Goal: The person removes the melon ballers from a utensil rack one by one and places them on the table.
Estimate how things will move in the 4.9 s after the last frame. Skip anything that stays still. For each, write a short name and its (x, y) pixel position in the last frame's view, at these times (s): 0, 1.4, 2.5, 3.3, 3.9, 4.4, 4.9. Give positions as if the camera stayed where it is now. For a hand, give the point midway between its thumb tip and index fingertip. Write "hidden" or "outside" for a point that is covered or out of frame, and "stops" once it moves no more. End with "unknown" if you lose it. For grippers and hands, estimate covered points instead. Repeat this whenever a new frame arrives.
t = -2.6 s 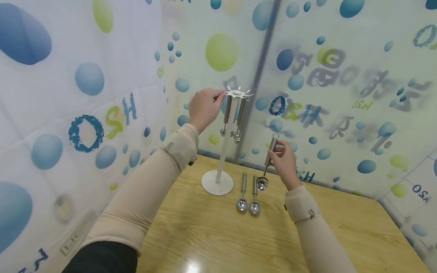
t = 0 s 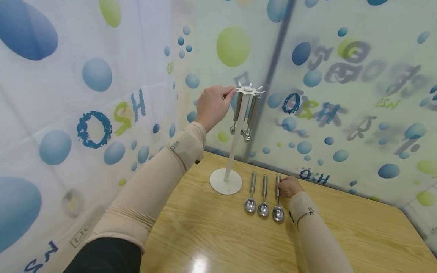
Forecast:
large steel scoop: (278, 199) (286, 212) stops
left hand: (232, 90) (234, 89) (234, 88) (235, 82) (242, 90) (235, 88) (231, 86)
right hand: (275, 184) (274, 169) (249, 113) (252, 113) (252, 114) (250, 115) (246, 115)

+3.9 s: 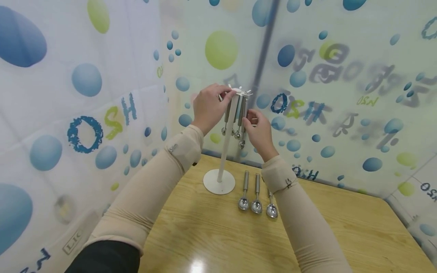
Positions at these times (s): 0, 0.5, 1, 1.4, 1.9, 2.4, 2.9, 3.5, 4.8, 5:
small steel melon baller: hidden (243, 125) (240, 126) (237, 125) (237, 124) (238, 123) (241, 127) (256, 135) (278, 153) (281, 156)
left hand: (231, 91) (224, 90) stops
right hand: (241, 114) (240, 115) (236, 115) (233, 115) (233, 113) (235, 111) (239, 116) (253, 123) (276, 141) (280, 143)

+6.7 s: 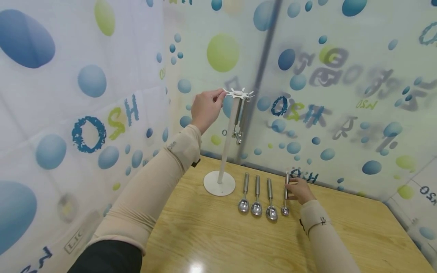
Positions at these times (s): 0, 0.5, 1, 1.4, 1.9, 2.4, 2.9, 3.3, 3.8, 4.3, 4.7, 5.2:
small steel melon baller: (286, 194) (286, 197) (283, 197) (280, 198) (280, 198) (281, 207) stops
right hand: (284, 183) (283, 189) (282, 191) (280, 193) (281, 192) (284, 188) (264, 151) (247, 122) (240, 118) (243, 119) (241, 119) (239, 117)

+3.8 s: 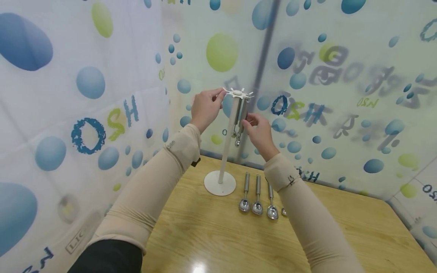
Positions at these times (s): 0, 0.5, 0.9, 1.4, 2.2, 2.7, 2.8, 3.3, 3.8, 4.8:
medium steel melon baller: (242, 124) (246, 125) (243, 125) (244, 126) (235, 126) (233, 126) (233, 126) (233, 124) (235, 125) (247, 134)
right hand: (240, 118) (243, 118) (241, 119) (239, 117) (231, 116) (231, 114) (231, 114) (232, 112) (233, 113) (244, 121)

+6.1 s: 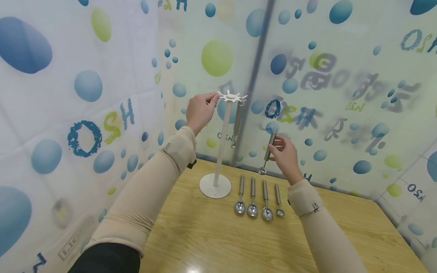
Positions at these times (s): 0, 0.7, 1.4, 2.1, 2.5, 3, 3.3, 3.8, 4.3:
medium steel melon baller: (268, 152) (283, 165) (295, 181) (293, 197) (291, 201) stops
right hand: (267, 140) (282, 152) (293, 170) (290, 186) (287, 192) (286, 197) (286, 198) (287, 184) (273, 165)

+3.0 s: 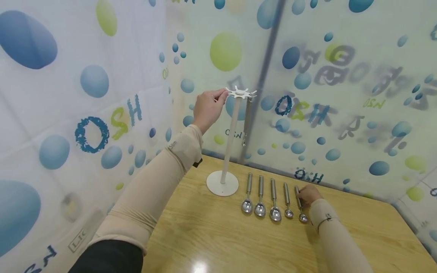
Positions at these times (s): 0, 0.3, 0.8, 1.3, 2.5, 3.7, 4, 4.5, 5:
right hand: (295, 197) (295, 198) (297, 184) (282, 164) (245, 111) (239, 112) (235, 115) (238, 111) (239, 110)

